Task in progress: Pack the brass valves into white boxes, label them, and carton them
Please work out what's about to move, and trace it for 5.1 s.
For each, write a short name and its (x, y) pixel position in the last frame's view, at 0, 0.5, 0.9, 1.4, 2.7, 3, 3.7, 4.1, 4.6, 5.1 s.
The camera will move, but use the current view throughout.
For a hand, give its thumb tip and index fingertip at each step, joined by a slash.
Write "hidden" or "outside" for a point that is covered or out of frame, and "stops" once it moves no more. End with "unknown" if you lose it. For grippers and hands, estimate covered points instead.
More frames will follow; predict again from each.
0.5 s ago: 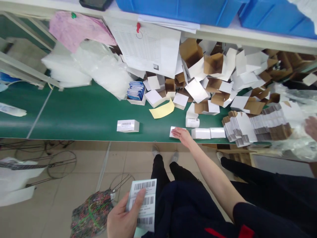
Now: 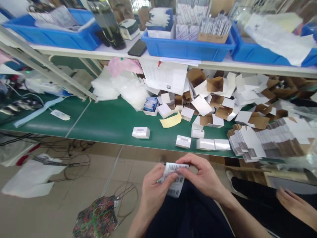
barcode label strip with blue backing: (173, 179) (181, 164) (166, 166) hidden (212, 164) (214, 166) (233, 173) (257, 171) (261, 175) (239, 175)
white barcode sticker: (177, 169) (183, 164) (205, 138) (207, 141) stops
white barcode sticker: (175, 182) (182, 173) (170, 163) hidden (204, 161) (205, 163) (221, 169) (247, 171) (244, 147) (223, 141)
left hand: (174, 173)/(175, 172) (183, 166)/(181, 171) (169, 166)/(166, 170) unknown
right hand: (180, 172)/(177, 164) (188, 158)/(188, 159) (206, 135)/(208, 137) (208, 140)/(208, 139) (210, 140)/(209, 140) (211, 144)/(209, 138) (230, 134)/(221, 135) (259, 175)/(253, 166) (252, 144)/(249, 146) (225, 138)/(224, 138)

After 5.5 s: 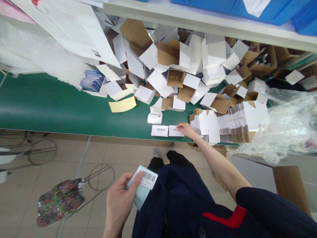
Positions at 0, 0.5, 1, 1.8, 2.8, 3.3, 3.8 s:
barcode label strip with blue backing: (143, 186) (140, 186) (139, 185) (126, 180) (109, 107) (116, 113) hidden
small closed white box: (160, 131) (160, 131) (160, 131) (160, 131) (160, 131) (160, 131) (173, 144)
small closed white box: (176, 131) (176, 131) (176, 131) (176, 131) (176, 131) (174, 131) (220, 185)
white barcode sticker: (160, 130) (160, 130) (160, 130) (160, 130) (160, 130) (160, 130) (175, 143)
white barcode sticker: (177, 130) (177, 130) (176, 130) (177, 129) (177, 129) (175, 130) (226, 189)
left hand: (141, 175)/(139, 181) (140, 174)/(137, 182) (138, 174)/(135, 182) (125, 171)/(124, 177) (114, 112)/(114, 110) (154, 127)/(155, 121) (177, 152)/(180, 140)
right hand: (177, 129)/(177, 127) (176, 129)/(177, 128) (176, 130)/(177, 127) (176, 132)/(180, 125) (163, 136)/(165, 131) (174, 130)/(179, 127) (222, 196)/(237, 199)

